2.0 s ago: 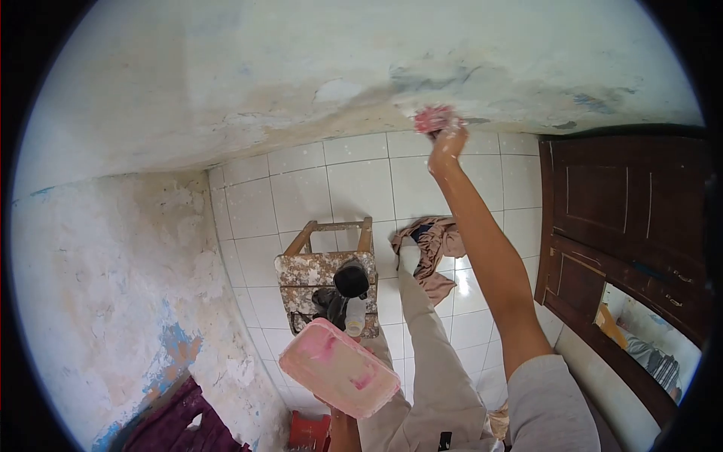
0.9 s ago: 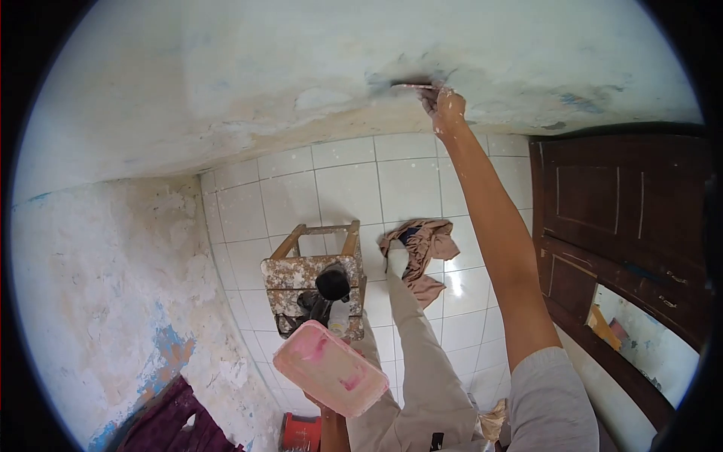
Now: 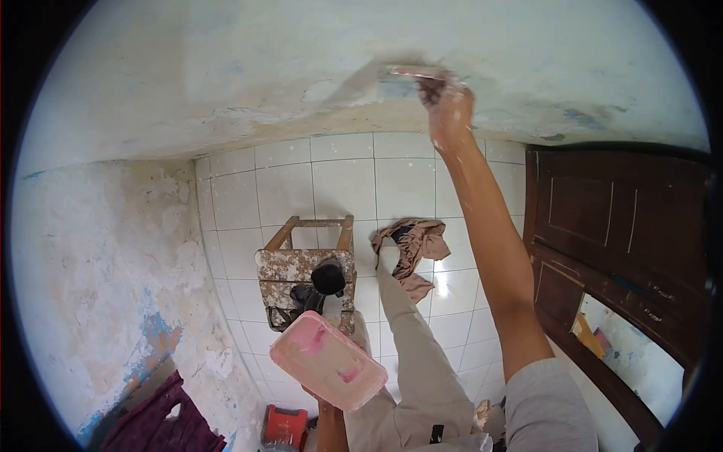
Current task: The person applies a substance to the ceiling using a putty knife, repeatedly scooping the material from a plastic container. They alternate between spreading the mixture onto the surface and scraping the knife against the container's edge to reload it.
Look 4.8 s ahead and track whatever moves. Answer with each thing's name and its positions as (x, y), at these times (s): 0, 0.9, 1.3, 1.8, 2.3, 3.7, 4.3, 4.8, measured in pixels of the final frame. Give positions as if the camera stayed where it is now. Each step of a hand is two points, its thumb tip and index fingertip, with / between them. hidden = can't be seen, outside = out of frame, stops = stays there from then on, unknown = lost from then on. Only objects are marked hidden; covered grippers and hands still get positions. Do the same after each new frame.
red putty knife: (423, 77) (462, 72) (442, 115) (481, 111) (458, 66) outside outside outside
right hand: (444, 74)/(429, 73) (498, 82)/(477, 78) (458, 108)/(446, 112) (507, 116)/(492, 109) (487, 64)/(472, 67) outside outside outside

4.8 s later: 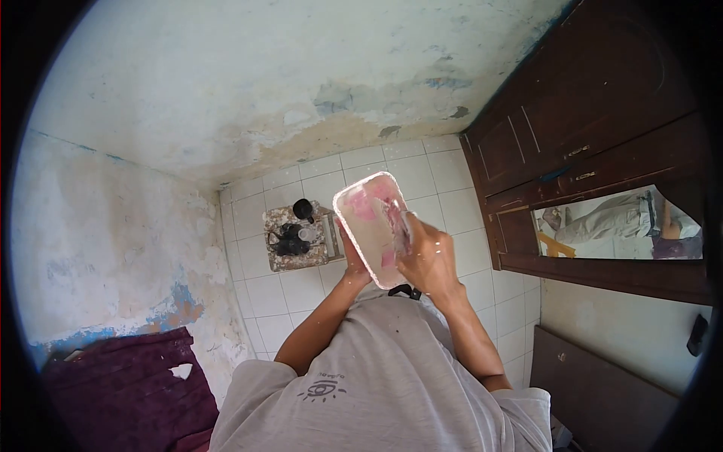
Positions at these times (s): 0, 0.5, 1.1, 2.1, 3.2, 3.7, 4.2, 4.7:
pink plastic container: (371, 226) (449, 210) (471, 209) (398, 227) (374, 242) (388, 238) (474, 215) (537, 204)
red putty knife: (394, 223) (481, 209) (512, 210) (424, 219) (381, 237) (401, 244) (495, 220) (556, 205)
left hand: (338, 219)/(373, 199) (419, 203)/(443, 190) (446, 204)/(463, 188) (360, 222)/(387, 208) (336, 226)/(372, 212) (356, 224)/(396, 214) (448, 197)/(475, 191) (516, 181)/(534, 182)
right hand: (405, 253)/(405, 217) (491, 232)/(490, 202) (515, 224)/(518, 199) (431, 245)/(430, 210) (389, 261)/(385, 226) (415, 266)/(415, 235) (506, 239)/(507, 213) (562, 214)/(562, 200)

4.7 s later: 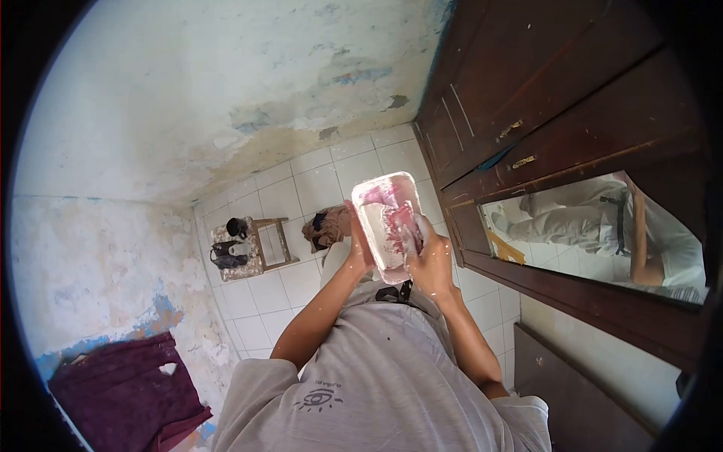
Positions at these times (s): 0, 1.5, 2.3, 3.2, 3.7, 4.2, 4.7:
pink plastic container: (387, 224) (350, 108) (343, 73) (299, 77) (279, 83) (266, 84) (266, 86)
red putty knife: (399, 228) (370, 77) (399, 17) outside outside (358, 9) outside
left hand: (343, 203)/(388, 194) (317, 98)/(347, 91) (311, 70)/(329, 63) (270, 78)/(293, 67) (252, 84)/(276, 72) (242, 84)/(265, 71) (242, 85)/(263, 72)
right hand: (411, 240)/(413, 219) (383, 71)/(374, 72) (412, 20)/(409, 16) outside outside outside outside

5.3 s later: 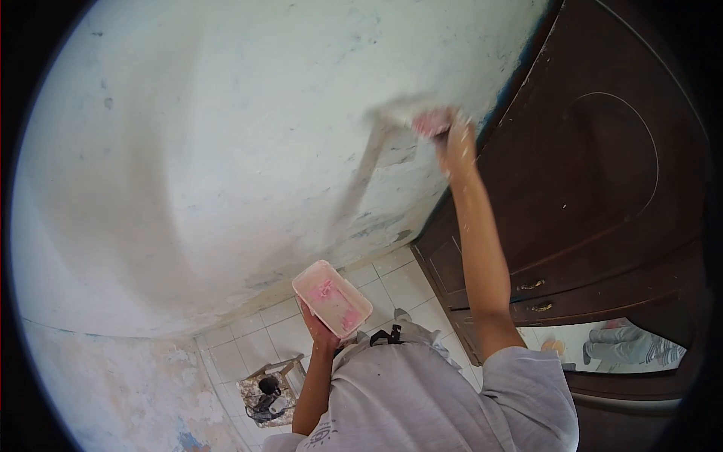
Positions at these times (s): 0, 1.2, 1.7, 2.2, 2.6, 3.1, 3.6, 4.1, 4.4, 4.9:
pink plastic container: (332, 299) (350, 292) (345, 303) (332, 312) (331, 308) (324, 315) (327, 308) (355, 286) (359, 278) (363, 280)
red putty knife: (426, 120) (437, 70) (378, 134) (371, 196) (411, 128) (405, 117) (422, 189) (470, 62) (425, 190) (418, 259)
left hand: (299, 297)/(320, 281) (321, 291)/(343, 273) (314, 305)/(335, 283) (301, 316)/(321, 293) (297, 309)/(318, 291) (294, 313)/(316, 295) (298, 308)/(318, 291) (324, 287)/(343, 268) (328, 283)/(345, 261) (333, 289)/(351, 262)
right hand: (446, 109)/(431, 122) (468, 68)/(448, 69) (395, 124)/(383, 131) (381, 169)/(372, 175) (445, 125)/(424, 127) (423, 102)/(414, 113) (433, 175)/(429, 178) (494, 64)/(482, 67) (444, 187)/(437, 183) (429, 255)/(427, 245)

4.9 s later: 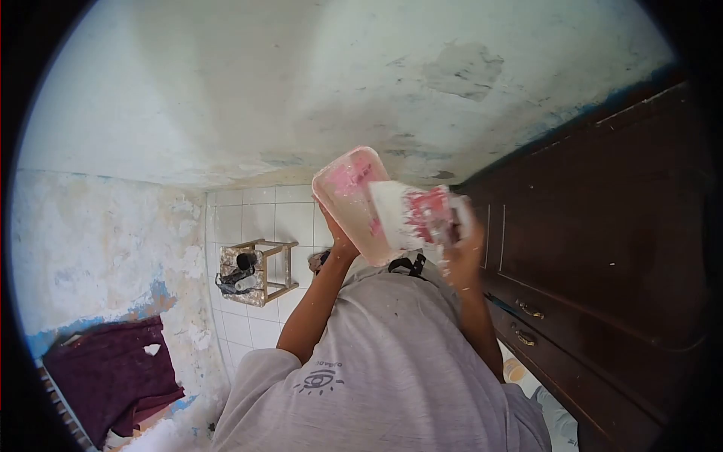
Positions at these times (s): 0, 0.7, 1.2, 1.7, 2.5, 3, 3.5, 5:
pink plastic container: (357, 203) (383, 209) (379, 217) (352, 211) (324, 205) (315, 204) (306, 209) (307, 220)
red putty knife: (416, 215) (397, 220) (419, 214) (386, 219) (325, 224) (321, 236) (327, 232) (277, 245)
left hand: (319, 198)/(356, 178) (346, 211)/(382, 183) (337, 194)/(378, 186) (308, 194)/(348, 177) (272, 200)/(313, 176) (265, 203)/(304, 179) (259, 208)/(293, 182) (266, 210)/(302, 193)
right hand: (431, 217)/(436, 204) (413, 237)/(416, 205) (436, 207)/(436, 194) (392, 232)/(400, 219) (340, 243)/(341, 231) (327, 255)/(326, 242) (334, 252)/(332, 236) (295, 260)/(283, 236)

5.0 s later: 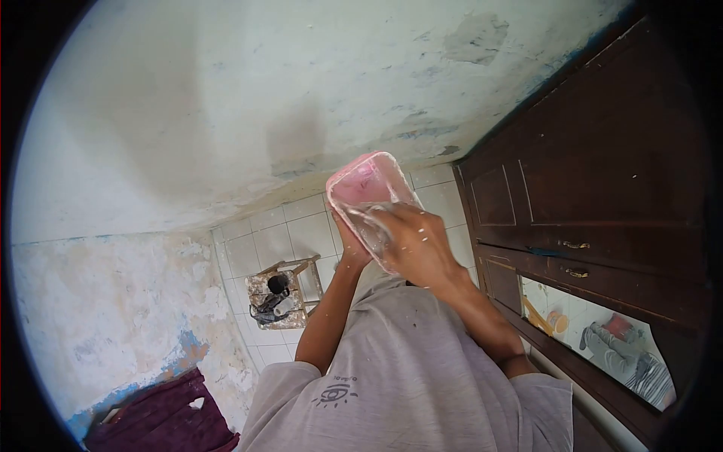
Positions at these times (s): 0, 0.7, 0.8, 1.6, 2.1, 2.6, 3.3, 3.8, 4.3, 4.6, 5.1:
pink plastic container: (373, 201) (369, 196) (369, 197) (358, 198) (361, 199) (362, 196) (352, 201) (346, 203) (346, 210) (349, 212) (354, 204)
red putty knife: (367, 224) (396, 215) (400, 220) (394, 218) (396, 215) (402, 203) (392, 205) (389, 210) (377, 217) (367, 223) (372, 220)
left hand: (327, 200)/(358, 176) (313, 202)/(344, 171) (312, 204)/(345, 171) (306, 209)/(327, 176) (305, 201)/(334, 172) (313, 210)/(330, 182) (300, 218)/(326, 185) (302, 220)/(325, 187) (320, 216)/(352, 189) (315, 220)/(345, 191) (309, 216)/(331, 186)
right hand: (389, 236)/(375, 211) (419, 233)/(418, 225) (417, 234)/(415, 227) (406, 232)/(405, 219) (404, 229)/(401, 214) (423, 221)/(412, 200) (403, 228)/(395, 200) (406, 231)/(394, 204) (395, 246)/(387, 216) (386, 247)/(377, 219) (394, 236)/(385, 208)

